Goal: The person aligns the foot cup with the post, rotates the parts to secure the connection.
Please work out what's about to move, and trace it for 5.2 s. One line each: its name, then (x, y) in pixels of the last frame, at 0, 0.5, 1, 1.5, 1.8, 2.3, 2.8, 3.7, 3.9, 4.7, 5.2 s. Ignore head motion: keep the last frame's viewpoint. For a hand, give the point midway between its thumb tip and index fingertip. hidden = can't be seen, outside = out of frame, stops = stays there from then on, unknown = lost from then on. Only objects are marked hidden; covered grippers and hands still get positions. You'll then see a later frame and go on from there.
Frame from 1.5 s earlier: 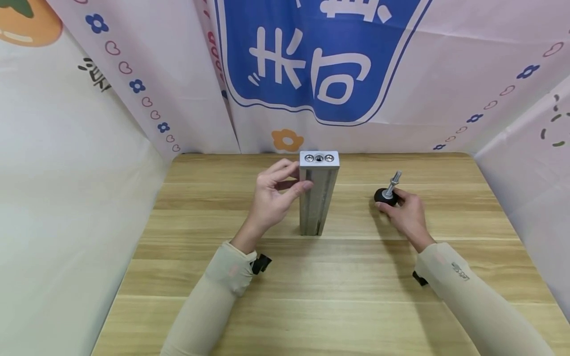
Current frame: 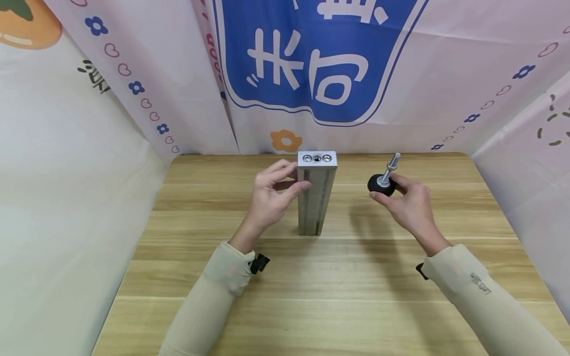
black leveling foot with threaded metal stem: (384, 180) (387, 176) (388, 173) (387, 171) (386, 170) (381, 169) (376, 169) (378, 166) (378, 164) (381, 159) (383, 155)
right hand: (371, 183) (371, 181) (372, 178) (371, 177) (370, 175) (366, 176) (363, 176) (366, 174) (368, 173) (379, 166) (383, 163)

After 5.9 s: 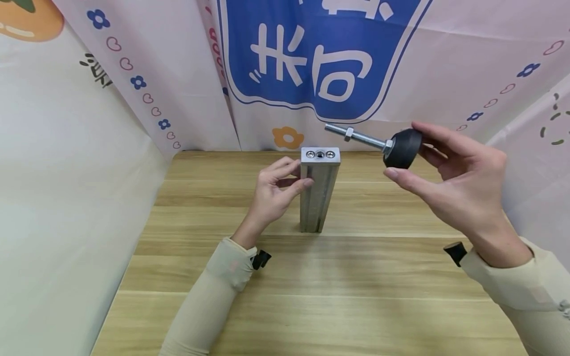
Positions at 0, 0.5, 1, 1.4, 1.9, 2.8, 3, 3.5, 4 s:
black leveling foot with threaded metal stem: (392, 146) (393, 144) (392, 140) (391, 137) (387, 134) (378, 133) (375, 133) (370, 132) (365, 132)
right hand: (393, 152) (396, 148) (396, 143) (395, 139) (390, 134) (381, 134) (377, 134) (369, 130) (361, 128)

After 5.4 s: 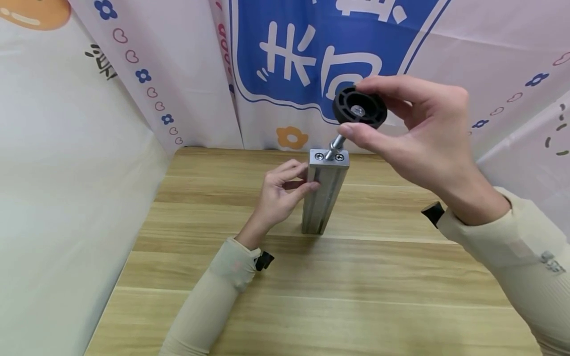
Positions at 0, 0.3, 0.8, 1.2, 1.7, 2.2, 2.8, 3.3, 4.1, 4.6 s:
black leveling foot with threaded metal stem: (354, 116) (349, 112) (341, 108) stops
right hand: (344, 112) (337, 110) (325, 107) (325, 108) (326, 104) (334, 98) stops

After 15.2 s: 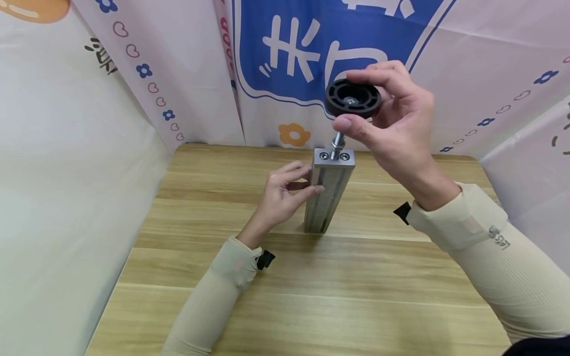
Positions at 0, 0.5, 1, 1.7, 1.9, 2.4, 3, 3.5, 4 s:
right hand: (335, 98) (349, 94) (348, 95) (341, 92) (335, 95) (346, 92) (346, 89) (338, 91) (333, 97)

